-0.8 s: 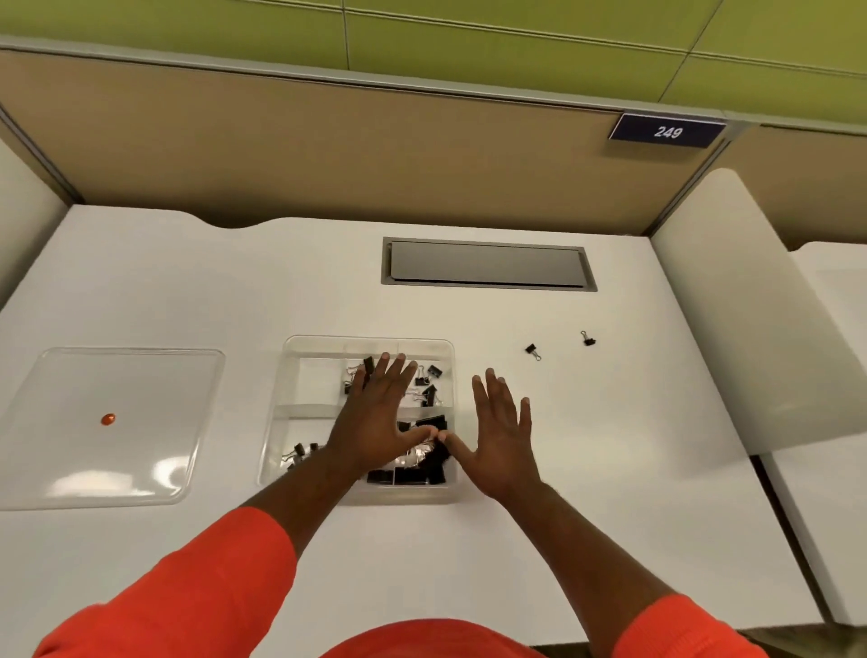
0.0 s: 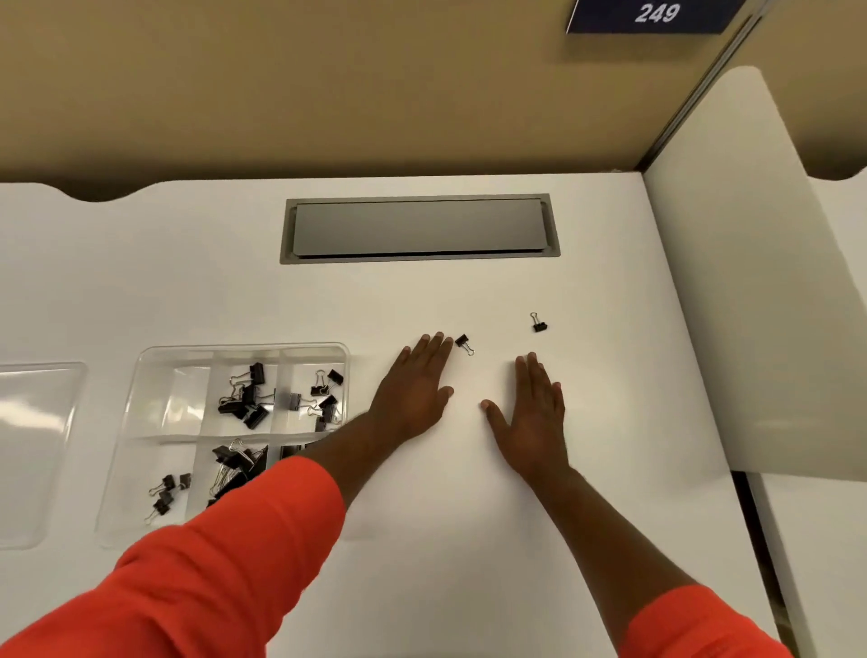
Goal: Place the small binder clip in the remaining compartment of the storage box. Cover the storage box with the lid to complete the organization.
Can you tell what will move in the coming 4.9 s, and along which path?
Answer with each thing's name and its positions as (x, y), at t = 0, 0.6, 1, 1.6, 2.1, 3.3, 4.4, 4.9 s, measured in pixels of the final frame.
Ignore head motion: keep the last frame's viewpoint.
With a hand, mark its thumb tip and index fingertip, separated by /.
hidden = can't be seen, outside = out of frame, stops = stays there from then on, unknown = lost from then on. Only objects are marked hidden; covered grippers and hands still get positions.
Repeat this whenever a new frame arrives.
small black binder clip: (463, 343) (462, 352) (456, 396) (393, 453) (211, 497) hidden hidden hidden
small black binder clip: (539, 324) (532, 328) (518, 366) (438, 434) (302, 459) hidden hidden hidden
left hand: (448, 385)/(445, 337) (456, 358)/(456, 346) (456, 405)/(450, 393) (397, 469)/(389, 455) (209, 509)/(207, 492) (77, 541)/(78, 459) (9, 592)/outside outside
right hand: (489, 400)/(522, 360) (516, 354)/(529, 329) (526, 382)/(514, 366) (452, 456)/(435, 423) (297, 488)/(290, 448) (105, 524)/(127, 474) (40, 568)/(96, 474) outside

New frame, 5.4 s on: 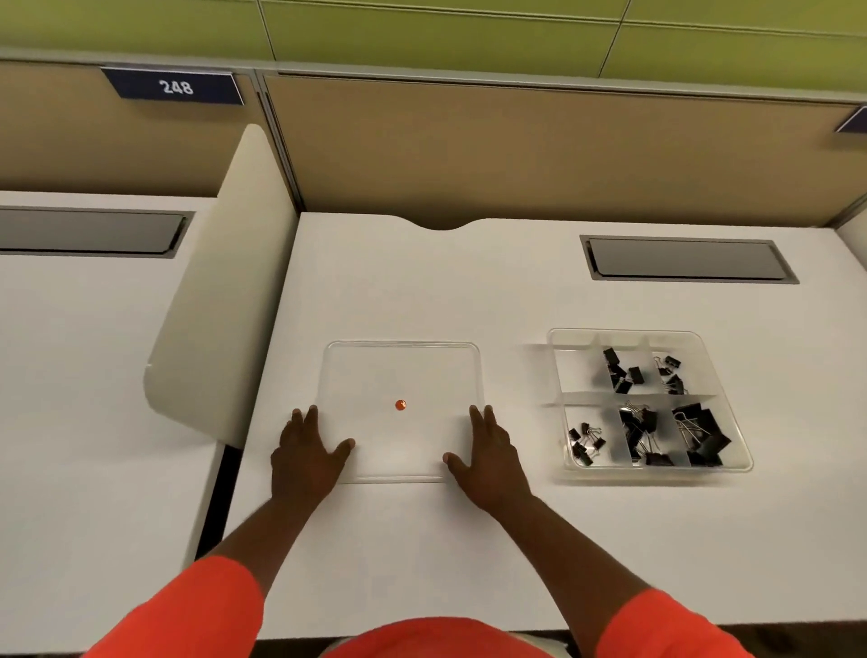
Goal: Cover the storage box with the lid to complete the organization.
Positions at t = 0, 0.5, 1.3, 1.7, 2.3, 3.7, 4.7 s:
clear plastic lid with orange dot: (400, 408) (400, 414) (498, 402) (599, 397) (637, 400) (642, 398) (633, 400)
left hand: (350, 444)/(310, 411) (330, 408)/(308, 403) (423, 405)/(422, 404) (525, 402)/(512, 395) (567, 408)/(557, 392) (638, 422)/(598, 377) (626, 375)/(583, 329)
right hand: (449, 454)/(478, 409) (467, 412)/(489, 410) (616, 376)/(615, 387) (718, 385)/(712, 386) (740, 410)/(734, 395) (706, 417)/(716, 383) (673, 366)/(686, 334)

